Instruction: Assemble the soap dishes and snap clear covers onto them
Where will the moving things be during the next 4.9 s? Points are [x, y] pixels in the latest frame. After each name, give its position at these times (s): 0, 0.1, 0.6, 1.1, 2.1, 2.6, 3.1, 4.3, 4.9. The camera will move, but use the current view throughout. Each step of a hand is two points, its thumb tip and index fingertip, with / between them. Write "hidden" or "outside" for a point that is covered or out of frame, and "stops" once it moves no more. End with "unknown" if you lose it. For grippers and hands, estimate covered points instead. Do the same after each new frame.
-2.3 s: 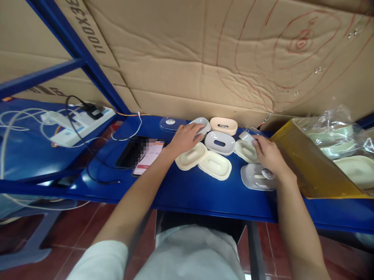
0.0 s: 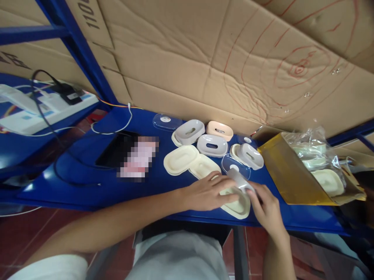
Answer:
grey slotted soap tray: [241, 182] [245, 168] [236, 148] [245, 147] stops
grey slotted soap tray: [212, 145] [212, 145] [212, 145] [212, 145] [212, 145] [210, 145] [211, 146] [183, 195] [183, 195]
cream soap dish base: [181, 159] [181, 159] [181, 159] [181, 159] [179, 183] [181, 190] [184, 194] hidden hidden
cream soap dish base: [237, 204] [235, 201] [233, 192] stops
left hand: [227, 198]/[236, 197] [227, 209]/[232, 201] [225, 200]/[222, 196] [224, 196]/[228, 180] [163, 201]/[173, 192] [169, 203]/[179, 184] [169, 209]/[180, 183] [169, 213]/[179, 188] [170, 211]/[178, 186]
right hand: [248, 192]/[242, 183] [249, 180]/[244, 171] [238, 159]/[234, 150] [236, 164]/[227, 159] [206, 188]/[201, 181] [212, 162]/[210, 146] [213, 158]/[213, 141] [216, 189]/[212, 169] [250, 182]/[242, 179]

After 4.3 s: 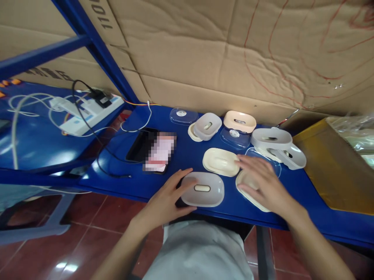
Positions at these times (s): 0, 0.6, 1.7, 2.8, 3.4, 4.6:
clear cover with sticker: [265, 160] [262, 164] [202, 189] stops
left hand: [190, 205]/[197, 183] [190, 203]/[197, 181] [203, 212]/[191, 171] [196, 208]/[191, 175] stops
right hand: [237, 186]/[232, 165] [279, 179]/[268, 176] [209, 214]/[210, 176] [208, 209]/[204, 185] stops

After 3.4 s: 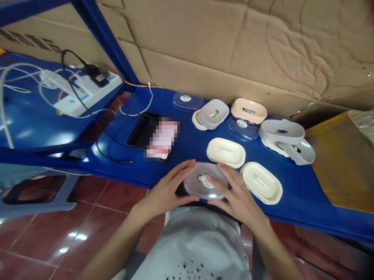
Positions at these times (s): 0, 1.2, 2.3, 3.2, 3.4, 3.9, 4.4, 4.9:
grey slotted soap tray: [282, 131] [282, 131] [282, 131] [267, 157] [240, 183] [236, 188] [235, 185] [234, 183]
grey slotted soap tray: [205, 182] [204, 181] [199, 150] stops
cream soap dish base: [262, 183] [262, 183] [253, 185] [237, 188] [230, 198] hidden hidden hidden
clear cover with sticker: [206, 180] [205, 180] [200, 148] stops
left hand: [197, 197]/[197, 165] [197, 197]/[198, 164] [217, 190]/[229, 176] [219, 197]/[225, 172] [221, 200]/[225, 170] [220, 201]/[228, 180] [220, 200]/[225, 179] [220, 199]/[225, 177]
right hand: [209, 200]/[206, 178] [209, 201]/[206, 176] [251, 198]/[252, 175] [268, 175]/[265, 164] [244, 201]/[237, 191] [235, 208]/[227, 197] [234, 205]/[225, 196] [236, 202]/[231, 191]

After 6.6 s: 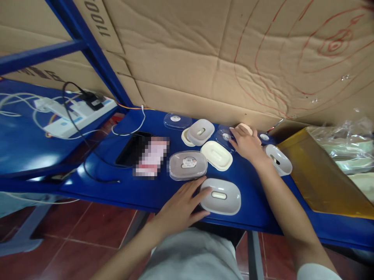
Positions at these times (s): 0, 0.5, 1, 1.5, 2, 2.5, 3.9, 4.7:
grey slotted soap tray: [220, 196] [221, 198] [218, 198] [217, 201] [217, 202] [214, 200] [244, 171] [244, 171]
peach slotted soap tray: [246, 131] [253, 137] stops
cream soap dish base: [217, 156] [217, 156] [217, 156] [217, 156] [217, 156] [217, 156] [217, 180] [214, 195]
clear cover with sticker: [227, 138] [226, 138] [227, 138] [220, 197] [220, 198] [217, 198] [247, 169] [247, 169]
left hand: [207, 212]/[212, 191] [208, 213]/[212, 192] [208, 214]/[213, 186] [210, 214]/[208, 177] [209, 214]/[210, 180] [208, 213]/[210, 179] [203, 203]/[208, 180] [196, 209]/[210, 189]
right hand: [232, 138]/[230, 130] [225, 147]/[224, 133] [227, 145]/[228, 132] [225, 216]/[221, 192] [225, 217]/[217, 198] [222, 216]/[214, 197] [233, 202]/[213, 194] [212, 140]/[198, 122]

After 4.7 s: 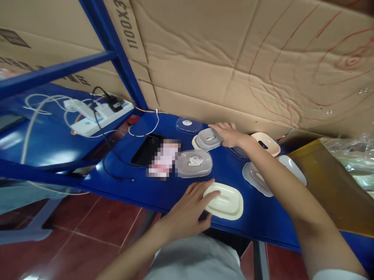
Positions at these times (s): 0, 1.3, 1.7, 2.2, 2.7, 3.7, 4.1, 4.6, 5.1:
grey slotted soap tray: [210, 138] [226, 198] [226, 199] [227, 200] [225, 199] [225, 202] [223, 200] [227, 202] [226, 193]
clear cover with sticker: [238, 152] [238, 152] [238, 152] [238, 152] [233, 144] [225, 198] [223, 197] [226, 198] [225, 190]
left hand: [205, 213]/[220, 195] [209, 211]/[218, 185] [213, 216]/[220, 190] [214, 215]/[220, 192] [213, 214]/[221, 187] [217, 215]/[218, 181] [215, 215]/[220, 184] [217, 216]/[222, 188] [213, 208]/[218, 182]
right hand: [221, 145]/[209, 127] [234, 219]/[229, 199] [231, 221]/[223, 204] [215, 155]/[207, 135] [231, 154]/[235, 134] [225, 220]/[220, 190] [223, 218]/[221, 190] [232, 221]/[237, 189] [233, 210]/[236, 183]

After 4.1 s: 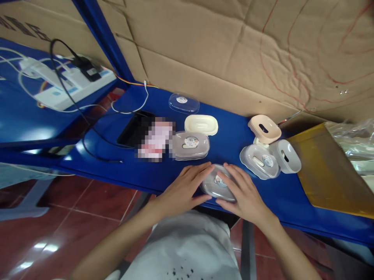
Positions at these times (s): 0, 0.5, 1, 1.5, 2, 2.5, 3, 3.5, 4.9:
grey slotted soap tray: [220, 184] [223, 185] [223, 176] [229, 159] [233, 129] [238, 130] stops
peach slotted soap tray: [264, 128] [264, 128] [264, 128] [264, 128] [264, 128] [264, 128] [264, 128] [264, 128] [220, 186]
cream soap dish base: [201, 125] [201, 125] [201, 125] [201, 125] [201, 125] [203, 125] [222, 179] [221, 183] hidden
clear cover with sticker: [220, 180] [223, 182] [223, 173] [230, 156] [234, 126] [238, 126] stops
left hand: [210, 197]/[216, 167] [212, 197]/[218, 171] [208, 190]/[215, 165] [207, 188]/[214, 167] [207, 188]/[214, 169] [206, 188]/[214, 169] [208, 190]/[214, 168] [207, 193]/[216, 175] [209, 196]/[219, 175]
right hand: [218, 199]/[217, 173] [227, 202]/[234, 173] [228, 192]/[233, 166] [229, 172]/[239, 155] [227, 137]/[232, 124] [211, 135]/[211, 135] [228, 192]/[228, 193] [252, 146]/[253, 136] [223, 204]/[218, 186]

